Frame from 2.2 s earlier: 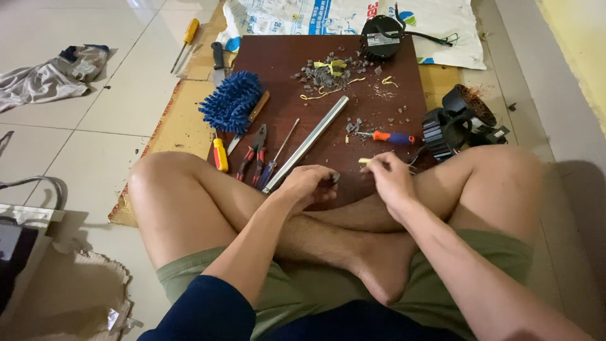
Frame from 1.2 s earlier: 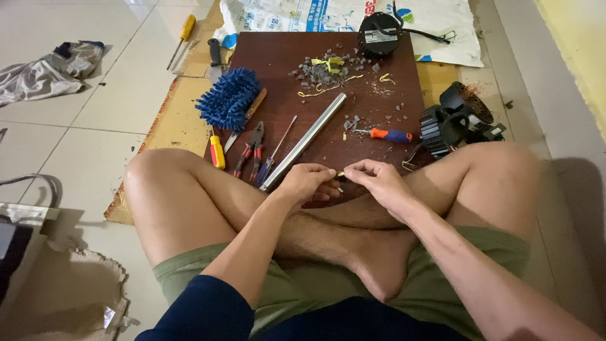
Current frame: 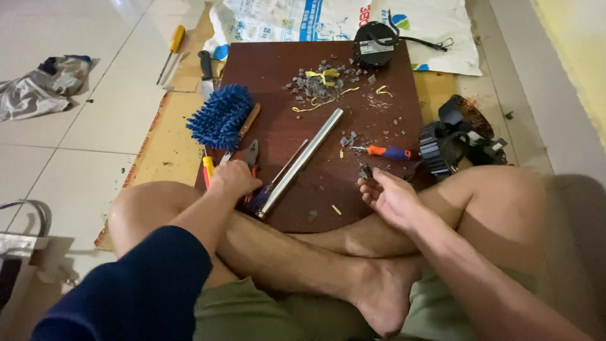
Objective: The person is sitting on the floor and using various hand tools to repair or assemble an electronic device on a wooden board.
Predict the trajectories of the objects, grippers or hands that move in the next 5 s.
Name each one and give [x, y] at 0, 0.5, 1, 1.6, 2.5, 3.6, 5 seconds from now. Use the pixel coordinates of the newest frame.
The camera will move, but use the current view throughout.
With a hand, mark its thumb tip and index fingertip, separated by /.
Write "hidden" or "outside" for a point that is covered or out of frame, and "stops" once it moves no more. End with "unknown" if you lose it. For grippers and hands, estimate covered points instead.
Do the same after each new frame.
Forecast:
small black component with yellow tape: [365, 172] [370, 164] [365, 169] [368, 168] [364, 171] [371, 172] [357, 181]
red and black pliers: [251, 166] [305, 166] [341, 181] [341, 183] [335, 183] [343, 189] [329, 189]
left hand: [262, 184]/[241, 176] [297, 179]/[294, 171] [327, 205]/[326, 187] [327, 205]/[324, 189] [326, 204]/[324, 185] [330, 211]/[328, 192] [331, 205]/[318, 173]

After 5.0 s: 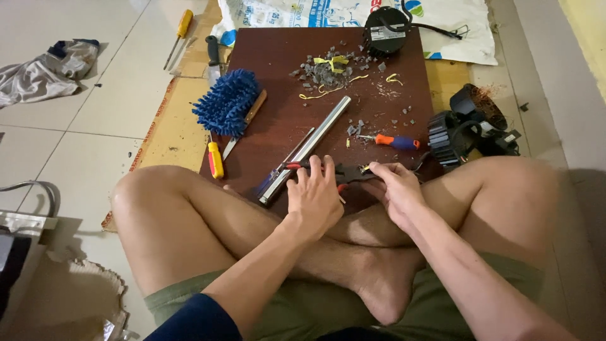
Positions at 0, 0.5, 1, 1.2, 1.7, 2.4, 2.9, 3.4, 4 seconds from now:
small black component with yellow tape: [365, 170] [365, 166] [356, 102] [362, 102] [370, 122] [367, 167] [343, 190] stops
red and black pliers: [336, 175] [342, 179] [353, 136] [357, 137] [356, 155] [317, 170] stops
left hand: [338, 192]/[325, 160] [343, 190]/[327, 173] [367, 163]/[347, 155] [364, 169]/[355, 157] [352, 178]/[346, 172] [324, 190]/[315, 182] [343, 191]/[338, 185] [344, 196]/[338, 188] [342, 192]/[344, 188]
right hand: [372, 163]/[379, 166] [384, 151]/[376, 160] [327, 199]/[332, 167] [331, 195]/[332, 166] [351, 194]/[342, 182] [369, 168]/[367, 164] [346, 193]/[345, 185] [348, 190]/[345, 189] [351, 197]/[343, 200]

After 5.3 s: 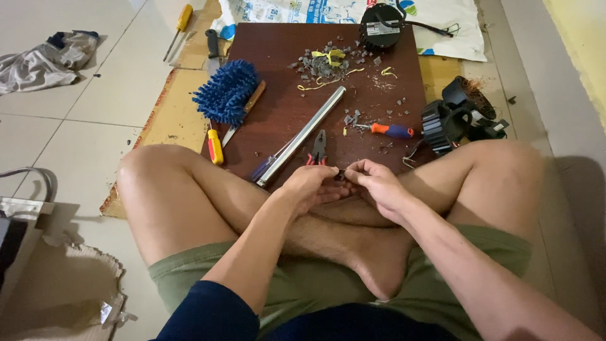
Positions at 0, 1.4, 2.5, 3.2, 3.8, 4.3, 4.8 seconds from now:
small black component with yellow tape: [341, 174] [366, 142] [353, 161] [351, 162] [347, 87] [344, 83] [361, 109]
red and black pliers: [318, 153] [331, 154] [326, 164] [327, 171] [341, 120] [340, 121] [351, 143]
left hand: [338, 170]/[338, 172] [320, 169]/[317, 163] [315, 179]/[321, 148] [319, 185]/[317, 162] [357, 148]/[342, 138] [358, 152]/[345, 139] [354, 162]/[350, 159]
right hand: [346, 171]/[349, 170] [372, 142]/[373, 140] [352, 152]/[364, 152] [352, 151]/[365, 152] [312, 195]/[317, 160] [321, 189]/[317, 161] [322, 199]/[319, 190]

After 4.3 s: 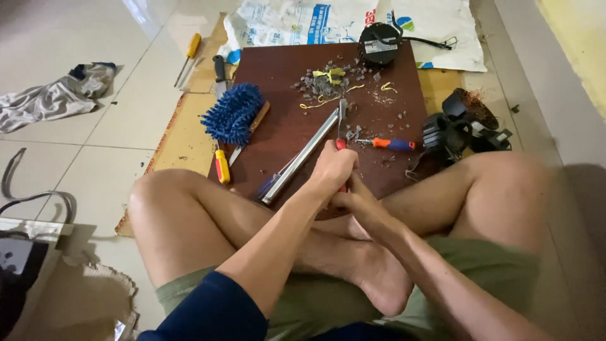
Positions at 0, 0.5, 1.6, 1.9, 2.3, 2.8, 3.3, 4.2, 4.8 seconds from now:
small black component with yellow tape: [343, 104] [362, 127] [362, 133] [363, 147] [365, 167] [351, 175] [339, 178] [347, 186] [347, 182]
red and black pliers: [341, 140] [353, 160] [352, 162] [337, 164] [331, 173] [311, 179] stops
left hand: [359, 170]/[348, 157] [356, 179]/[354, 176] [352, 176]/[348, 175] [336, 178]/[324, 173] [330, 184]/[321, 181] [357, 178]/[348, 174] [339, 180]/[340, 179] [345, 187]/[348, 186] [347, 189]/[343, 182]
right hand: [324, 207]/[321, 179] [327, 216]/[324, 207] [304, 216]/[313, 196] [363, 162]/[363, 150] [363, 169]/[363, 165] [354, 177]/[356, 172] [357, 174]/[358, 167] [351, 187]/[350, 176] [348, 188]/[345, 176]

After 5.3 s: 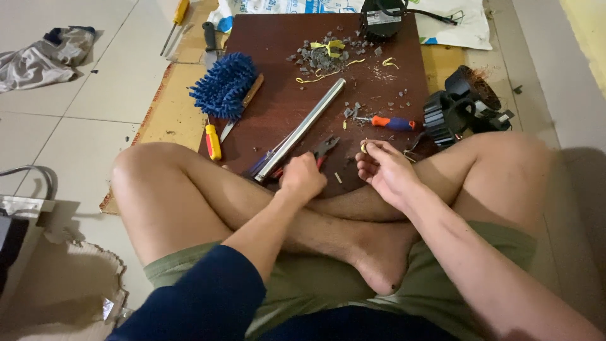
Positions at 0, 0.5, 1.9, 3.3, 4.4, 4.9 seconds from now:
red and black pliers: [314, 158] [232, 112] [231, 134] stops
blue microfiber duster: [223, 85] [223, 85] [219, 75] [313, 148] [369, 159] [359, 86]
silver metal tube: [300, 129] [300, 129] [300, 129] [296, 124] [284, 113] [285, 112]
long screwdriver with dark blue handle: [274, 151] [274, 151] [274, 151] hidden hidden [279, 117]
orange and blue screwdriver: [389, 122] [389, 122] [385, 118] [387, 74] stops
left hand: [318, 175]/[312, 174] [232, 119]/[234, 119] [236, 112]/[232, 108] [286, 150]/[271, 140] [285, 140]/[270, 134] [287, 139]/[271, 134]
right hand: [367, 143]/[363, 141] [355, 147]/[352, 146] [401, 128]/[401, 126] [336, 159]/[328, 140] [382, 159]/[391, 145] [366, 97]/[380, 84]

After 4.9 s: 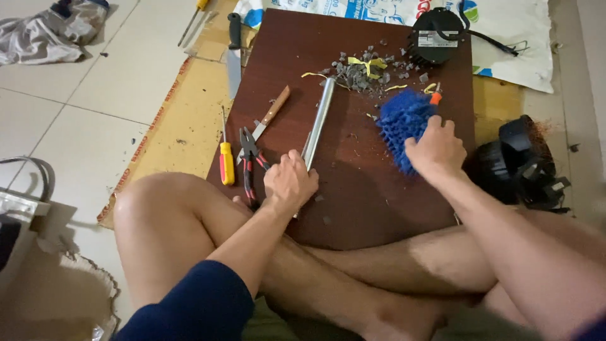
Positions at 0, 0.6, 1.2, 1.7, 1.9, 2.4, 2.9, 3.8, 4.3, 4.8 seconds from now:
small black component with yellow tape: hidden hidden hidden hidden hidden [410, 217] [412, 220] [393, 231] stops
blue microfiber duster: [405, 128] [371, 125] [348, 131] [355, 121] stops
wooden-handled knife: [264, 122] [264, 122] [264, 122] [284, 113] [297, 116] [365, 259] [366, 292] [353, 312] stops
silver metal tube: [314, 140] [309, 145] [305, 136] [301, 147] stops
long screwdriver with dark blue handle: [307, 145] [300, 150] [290, 166] [282, 179] stops
left hand: [313, 173]/[296, 164] [308, 173]/[290, 173] [305, 169]/[286, 159] [281, 123]/[274, 108] [294, 120]/[299, 114] [367, 237]/[373, 234] [383, 241]/[392, 253] [387, 247]/[386, 247] stops
right hand: [412, 144]/[431, 131] [371, 139]/[386, 127] [362, 140]/[384, 117] [403, 198]/[396, 193] [406, 195]/[400, 188] [412, 224]/[410, 205] [410, 226]/[410, 208] [400, 224]/[391, 218] [397, 226]/[389, 223] [395, 228]/[388, 229]

